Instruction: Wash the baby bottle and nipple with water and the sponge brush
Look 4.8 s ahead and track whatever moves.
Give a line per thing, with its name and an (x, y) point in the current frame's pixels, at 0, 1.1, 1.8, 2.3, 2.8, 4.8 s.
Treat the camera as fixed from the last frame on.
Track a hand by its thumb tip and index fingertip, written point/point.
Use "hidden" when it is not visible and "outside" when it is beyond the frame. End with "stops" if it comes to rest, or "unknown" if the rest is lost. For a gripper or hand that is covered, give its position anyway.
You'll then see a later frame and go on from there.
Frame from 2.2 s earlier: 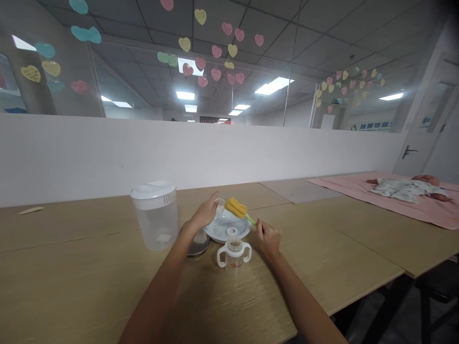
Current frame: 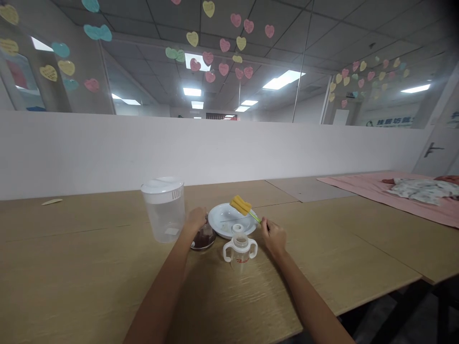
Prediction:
clear nipple with straw: (225, 219) (230, 208) (197, 236) (195, 229) stops
white bottle collar ring: (238, 228) (238, 228) (238, 228) (238, 228) hidden (201, 235)
left hand: (210, 220)/(206, 218) (228, 207)/(227, 203) (202, 233)/(202, 229) (234, 227)/(240, 229) unknown

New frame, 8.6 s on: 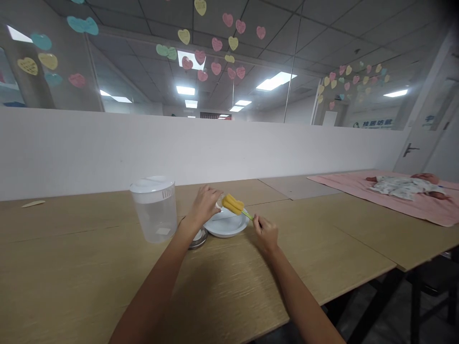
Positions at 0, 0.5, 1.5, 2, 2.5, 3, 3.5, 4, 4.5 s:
yellow sponge brush with green handle: (243, 210) (234, 215) (244, 209) (256, 210) (253, 220) (250, 229) (251, 230) (252, 232) (253, 234)
clear baby bottle with white handles: (213, 204) (213, 208) (200, 201) (219, 206) (247, 248) (239, 248) stops
clear nipple with straw: (185, 228) (185, 228) (185, 228) (185, 228) (185, 228) (185, 228) (187, 217) (190, 205) (192, 194)
thin wire straw brush: (222, 218) (222, 218) (222, 218) (222, 218) (222, 218) (222, 218) (222, 218) (222, 218) (222, 204)
left hand: (220, 210)/(224, 196) (223, 209)/(226, 212) (208, 201)/(213, 203) (229, 207)/(221, 186) (260, 249)/(262, 228) (251, 254)/(248, 231) (193, 205)/(192, 211) (185, 227)/(186, 232) (192, 200)/(192, 198)
right hand: (255, 216)/(255, 226) (247, 218)/(251, 229) (260, 214)/(259, 224) (263, 218)/(263, 218) unknown

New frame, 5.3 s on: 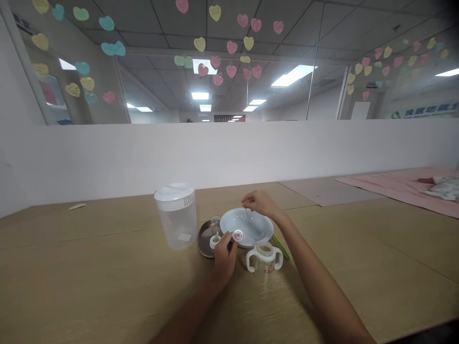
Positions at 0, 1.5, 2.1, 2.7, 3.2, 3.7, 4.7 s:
clear nipple with straw: (237, 236) (234, 235) (234, 237) (234, 237) (235, 238) (233, 239) (228, 241)
thin wire straw brush: (247, 213) (235, 222) (236, 230) hidden hidden hidden hidden
left hand: (238, 240)/(241, 239) (234, 238)/(237, 240) (233, 239)/(238, 245) (233, 238)/(238, 247) (233, 239)/(238, 246) (237, 240)/(238, 249) (231, 242)/(235, 250)
right hand: (245, 208)/(242, 207) (233, 204)/(236, 215) (240, 222)/(252, 234) (238, 229)/(241, 238) (236, 235)/(238, 238) (239, 233)/(238, 238) (230, 235)/(231, 240)

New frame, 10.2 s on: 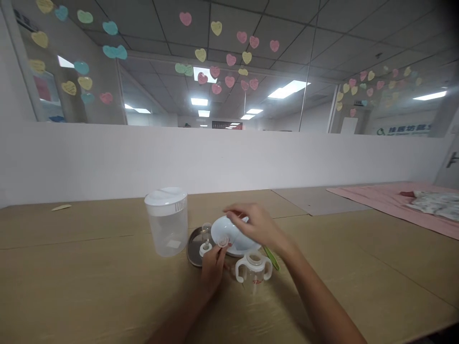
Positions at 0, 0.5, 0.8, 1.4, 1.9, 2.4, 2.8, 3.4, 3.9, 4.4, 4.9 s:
clear baby bottle with white handles: (254, 269) (254, 269) (254, 269) (255, 266) (243, 265) stops
clear nipple with straw: hidden (219, 240) (230, 234) (241, 239) (238, 229) (231, 220) (232, 221) (241, 242) (243, 252) stops
white bottle collar ring: (205, 249) (205, 249) (205, 249) (205, 249) (205, 249) (205, 249) (205, 249) (205, 249) (205, 249) (209, 248) (211, 228)
right hand: (228, 221)/(222, 222) (222, 246)/(219, 245) (233, 241)/(231, 241) (248, 246)/(244, 241) (234, 232)/(235, 235) (231, 227)/(233, 231) (231, 229)/(233, 232) (250, 252)/(246, 246) (254, 243)/(238, 231) (246, 241)/(237, 227) (217, 238)/(212, 217)

